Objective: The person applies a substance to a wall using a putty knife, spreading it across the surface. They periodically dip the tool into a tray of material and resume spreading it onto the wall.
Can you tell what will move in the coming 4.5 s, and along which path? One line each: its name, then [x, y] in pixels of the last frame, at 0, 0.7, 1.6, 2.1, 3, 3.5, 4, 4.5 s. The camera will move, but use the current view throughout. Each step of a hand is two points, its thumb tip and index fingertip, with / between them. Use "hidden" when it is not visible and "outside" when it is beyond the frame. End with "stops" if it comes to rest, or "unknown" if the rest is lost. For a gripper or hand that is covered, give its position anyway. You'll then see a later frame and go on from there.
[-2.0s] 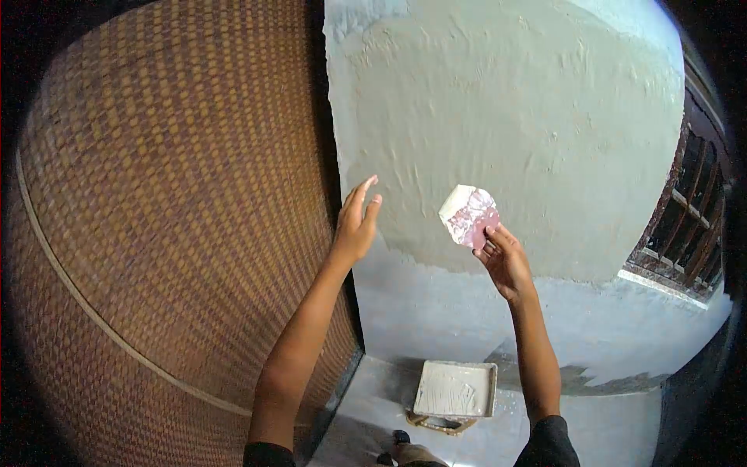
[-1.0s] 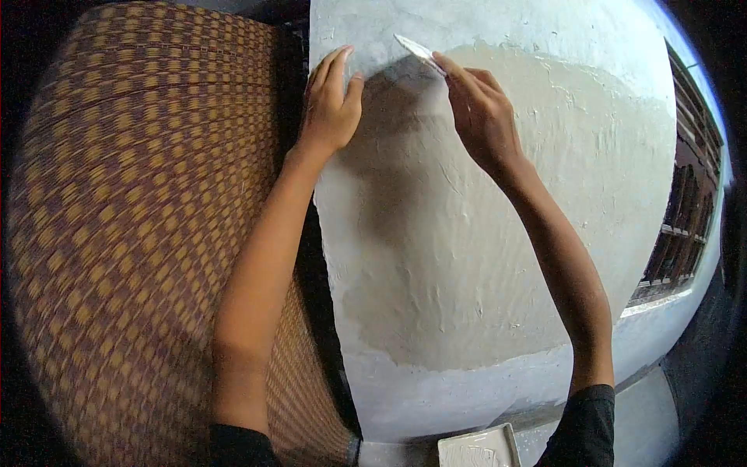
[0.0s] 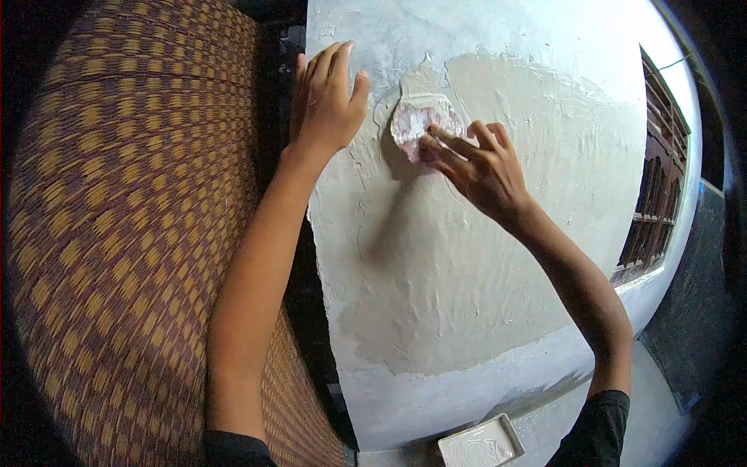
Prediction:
pink plastic putty scraper: [423, 131] [427, 177] [441, 73] [500, 68] [438, 71] [577, 95] [472, 79] [591, 117]
left hand: [362, 72]/[353, 41] [367, 95]/[357, 59] [364, 99]/[357, 61] stops
right hand: [447, 164]/[427, 143] [452, 193]/[436, 174] [473, 62]/[476, 52] [514, 64]/[515, 57] [455, 58]/[458, 44] [589, 96]/[592, 97] [500, 75]/[504, 65] [603, 121]/[606, 120]

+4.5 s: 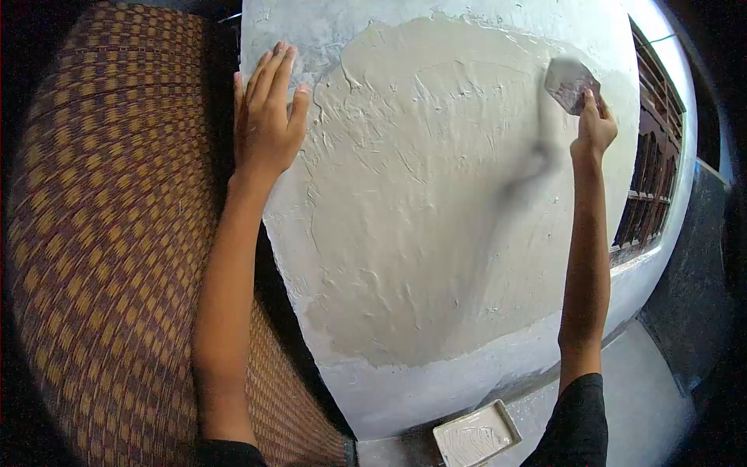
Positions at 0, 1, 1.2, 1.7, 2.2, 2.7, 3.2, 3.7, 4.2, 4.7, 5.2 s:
pink plastic putty scraper: [571, 85] [496, 79] [512, 79] [494, 90] [468, 69] [580, 100] [556, 77] [568, 86] [550, 79] [531, 48] [533, 45]
right hand: [585, 89]/[588, 88] [526, 79]/[526, 68] [530, 75]/[531, 67] [524, 85]/[524, 74] [501, 65]/[504, 56] [594, 105]/[595, 103] [579, 82]/[581, 81] [584, 88]/[584, 86] [571, 79]/[572, 74] [554, 47]/[556, 42] [556, 45]/[558, 40]

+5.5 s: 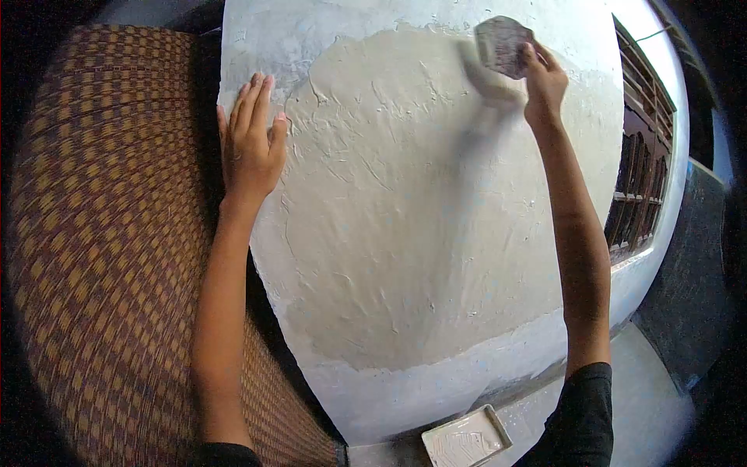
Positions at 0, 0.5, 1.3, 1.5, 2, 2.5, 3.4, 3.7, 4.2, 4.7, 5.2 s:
pink plastic putty scraper: [503, 47] [488, 59] [544, 86] [566, 96] [559, 107] [545, 109] [578, 143] [470, 165] [561, 205] [511, 341] [488, 420]
right hand: [526, 46]/[531, 44] [512, 57]/[516, 51] [557, 87]/[558, 85] [576, 98]/[576, 97] [571, 108]/[572, 106] [562, 111]/[563, 107] [591, 148]/[589, 145] [496, 158]/[497, 144] [574, 208]/[571, 206] [524, 335]/[520, 337] [493, 416]/[489, 414]

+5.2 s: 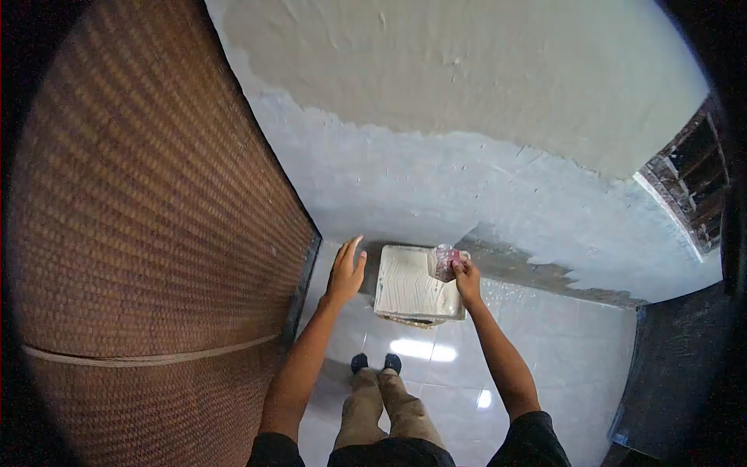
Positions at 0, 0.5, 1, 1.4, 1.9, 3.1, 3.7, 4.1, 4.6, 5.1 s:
pink plastic putty scraper: [446, 263] [425, 273] [405, 270] [399, 307] [401, 308] [429, 300] [429, 229] [280, 23] hidden hidden
right hand: [454, 262]/[452, 257] [427, 274]/[426, 269] [413, 281]/[406, 270] [406, 311]/[398, 306] [410, 308]/[402, 302] [433, 292]/[428, 290] [449, 238]/[443, 226] [307, 24]/[300, 20] unknown

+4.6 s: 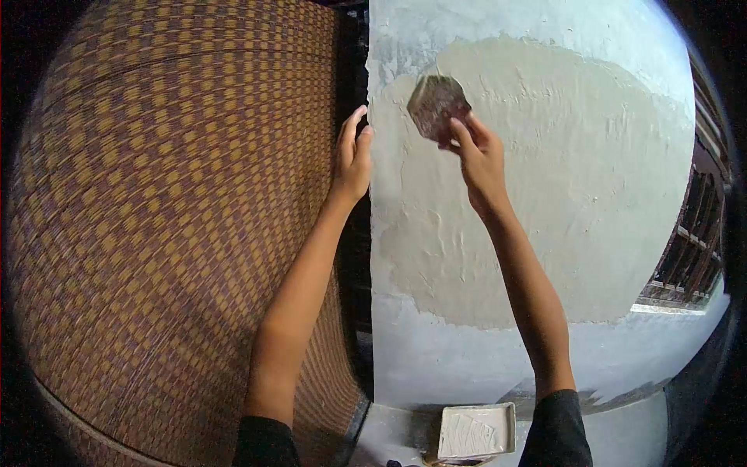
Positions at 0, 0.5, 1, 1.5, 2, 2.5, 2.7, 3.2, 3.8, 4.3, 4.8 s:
pink plastic putty scraper: [439, 110] [383, 59] [383, 76] [389, 96] [387, 128] [412, 59] [430, 47] [437, 43] [419, 55] [417, 68] [423, 58]
left hand: [365, 127]/[364, 108] [347, 80]/[355, 66] [346, 75]/[354, 59] [345, 76]/[352, 61] [354, 85]/[362, 71] [358, 90]/[365, 75] [359, 90]/[365, 75] [362, 91]/[368, 76] [369, 98]/[372, 81] [366, 101]/[368, 84] unknown
right hand: [455, 122]/[447, 116] [394, 89]/[389, 63] [388, 99]/[382, 78] [393, 121]/[387, 101] [398, 151]/[388, 131] [423, 55]/[430, 43] [443, 43]/[455, 34] [446, 40]/[457, 32] [436, 49]/[444, 40] [437, 56]/[446, 44] [439, 55]/[447, 44]

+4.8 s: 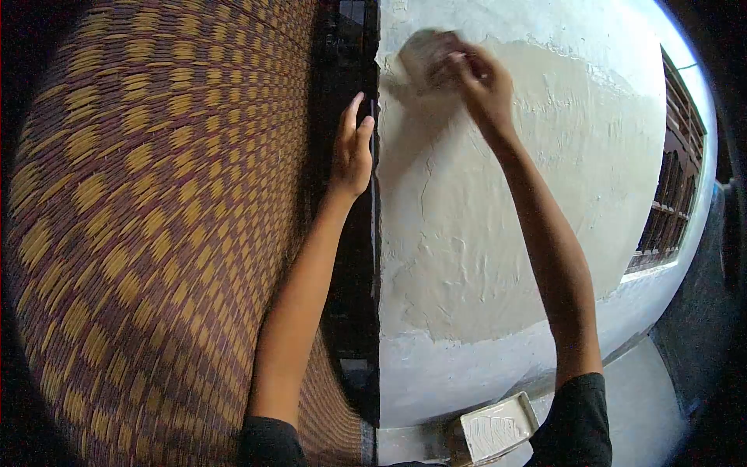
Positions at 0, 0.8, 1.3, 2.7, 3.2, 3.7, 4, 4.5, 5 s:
pink plastic putty scraper: [431, 60] [453, 41] [468, 54] [418, 48] [483, 43] [460, 57] [466, 56] [437, 66] [471, 52]
right hand: [456, 56]/[461, 45] [467, 41]/[474, 33] [477, 52]/[482, 44] [452, 36]/[457, 26] [490, 42]/[493, 38] [477, 55]/[481, 48] [484, 54]/[490, 47] [473, 57]/[474, 50] [488, 54]/[492, 52]

